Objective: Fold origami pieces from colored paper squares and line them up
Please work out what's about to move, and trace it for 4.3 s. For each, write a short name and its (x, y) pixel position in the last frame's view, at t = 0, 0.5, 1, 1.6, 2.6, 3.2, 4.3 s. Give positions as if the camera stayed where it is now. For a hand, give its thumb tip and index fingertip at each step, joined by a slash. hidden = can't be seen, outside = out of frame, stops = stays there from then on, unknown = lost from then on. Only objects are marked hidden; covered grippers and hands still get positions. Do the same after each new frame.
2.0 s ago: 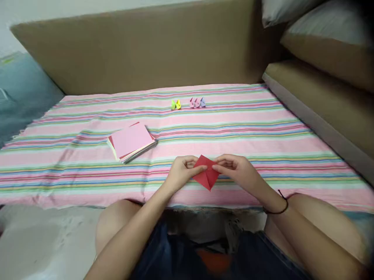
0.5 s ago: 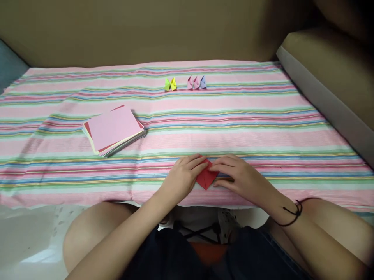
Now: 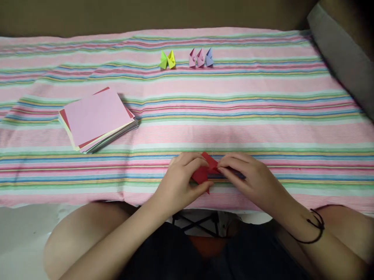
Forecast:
left hand: (210, 182)/(213, 169) (209, 172)/(211, 170) (207, 168)/(209, 168) (207, 171)/(205, 161) (220, 191)/(213, 167) (202, 166)/(208, 153) (206, 164)/(212, 157)
right hand: (222, 168)/(217, 172) (222, 172)/(215, 171) (221, 168)/(220, 168) (221, 167)/(220, 167) (217, 165)/(219, 166) (218, 165)/(220, 165) (214, 166)/(219, 163)

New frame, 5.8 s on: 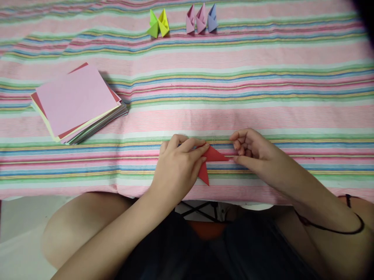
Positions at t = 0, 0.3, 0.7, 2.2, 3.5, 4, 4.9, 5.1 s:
red origami paper: (209, 158) (208, 157) (208, 157) (221, 170) (208, 181) (208, 173) (205, 163) (205, 161)
left hand: (205, 156)/(211, 146) (203, 156)/(211, 146) (202, 157)/(212, 146) (209, 170)/(216, 171) (202, 177)/(210, 168) (201, 177)/(207, 176) (201, 170)/(209, 169) (199, 172)/(205, 173)
right hand: (230, 156)/(229, 144) (221, 155)/(225, 145) (211, 157)/(223, 144) (238, 169)/(224, 169) (213, 185)/(198, 175) (211, 187)/(207, 183) (213, 170)/(209, 169) (211, 170)/(208, 170)

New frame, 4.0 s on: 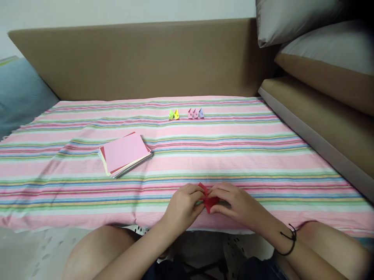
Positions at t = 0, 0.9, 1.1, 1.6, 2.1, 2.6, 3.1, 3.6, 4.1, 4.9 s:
red origami paper: (209, 199) (206, 192) (206, 191) (203, 191) (203, 191) (205, 190) (207, 191) (206, 191) (205, 191) (209, 194)
left hand: (204, 204)/(209, 202) (204, 198)/(209, 197) (203, 200)/(206, 200) (200, 207)/(206, 201) (204, 216)/(210, 201) (209, 218)/(209, 198) (205, 203)/(208, 197) (205, 199)/(205, 188) (205, 192)/(205, 186) (207, 197)/(205, 188)
right hand: (211, 208)/(208, 206) (212, 197)/(210, 197) (211, 198)/(209, 198) (214, 197)/(212, 196) (212, 195)/(213, 193) (212, 193)/(213, 193) (211, 193)/(214, 194) (211, 192)/(213, 194) (211, 192)/(213, 193) (223, 192)/(222, 186)

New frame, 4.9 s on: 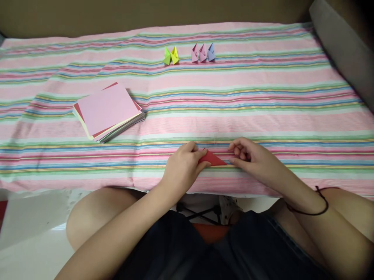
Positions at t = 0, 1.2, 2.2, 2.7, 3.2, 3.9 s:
red origami paper: (211, 159) (209, 158) (214, 161) (214, 161) (210, 177) (213, 173)
left hand: (209, 162)/(207, 153) (207, 161)/(207, 154) (218, 161)/(219, 155) (217, 156)/(215, 160) (218, 169)/(219, 167) (209, 165)/(217, 162)
right hand: (228, 157)/(229, 151) (214, 162)/(214, 160) (229, 156)/(221, 156) (236, 148)/(231, 150) (227, 161)/(216, 165) (223, 162)/(216, 163)

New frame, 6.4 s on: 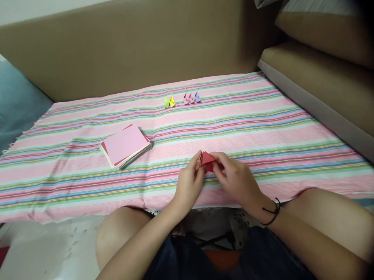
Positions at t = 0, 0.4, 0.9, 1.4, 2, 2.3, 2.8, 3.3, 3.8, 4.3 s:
red origami paper: (207, 161) (211, 159) (212, 160) (208, 173) (206, 174) (208, 177) (210, 183) (210, 182) (210, 179) (213, 180)
left hand: (203, 167)/(203, 152) (203, 165)/(205, 158) (208, 167)/(203, 166) (208, 167)/(205, 171) (208, 168)/(203, 170) (211, 171)/(204, 176) (214, 177)/(207, 180) (213, 175)/(207, 180) (207, 173)/(211, 175) (206, 174)/(209, 177)
right hand: (215, 164)/(209, 155) (220, 161)/(218, 157) (211, 167)/(216, 151) (207, 180)/(208, 165) (207, 177)/(208, 182) (207, 173)/(209, 180) (208, 172)/(210, 178) (214, 171)/(213, 181) (215, 171)/(210, 175) (219, 172)/(213, 176)

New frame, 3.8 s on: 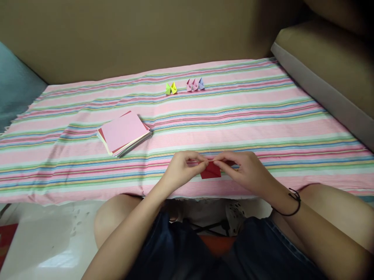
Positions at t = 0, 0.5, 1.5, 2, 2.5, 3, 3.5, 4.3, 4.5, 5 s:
red origami paper: (210, 170) (214, 171) (215, 169) (214, 152) (209, 155) (214, 163) (213, 159) (211, 161) (212, 166) (213, 166)
left hand: (208, 164)/(211, 166) (206, 165)/(209, 168) (209, 163)/(208, 169) (203, 151)/(201, 157) (210, 158)/(201, 150) (214, 161)/(211, 158) (206, 156)/(209, 155) (208, 165)/(211, 164) (207, 165)/(209, 165) (208, 164)/(212, 161)
right hand: (216, 162)/(211, 166) (220, 163)/(214, 167) (214, 162)/(211, 166) (217, 163)/(211, 152) (225, 151)/(215, 143) (219, 160)/(215, 156) (224, 156)/(216, 153) (217, 163)/(210, 164) (218, 163)/(211, 163) (222, 161)/(213, 161)

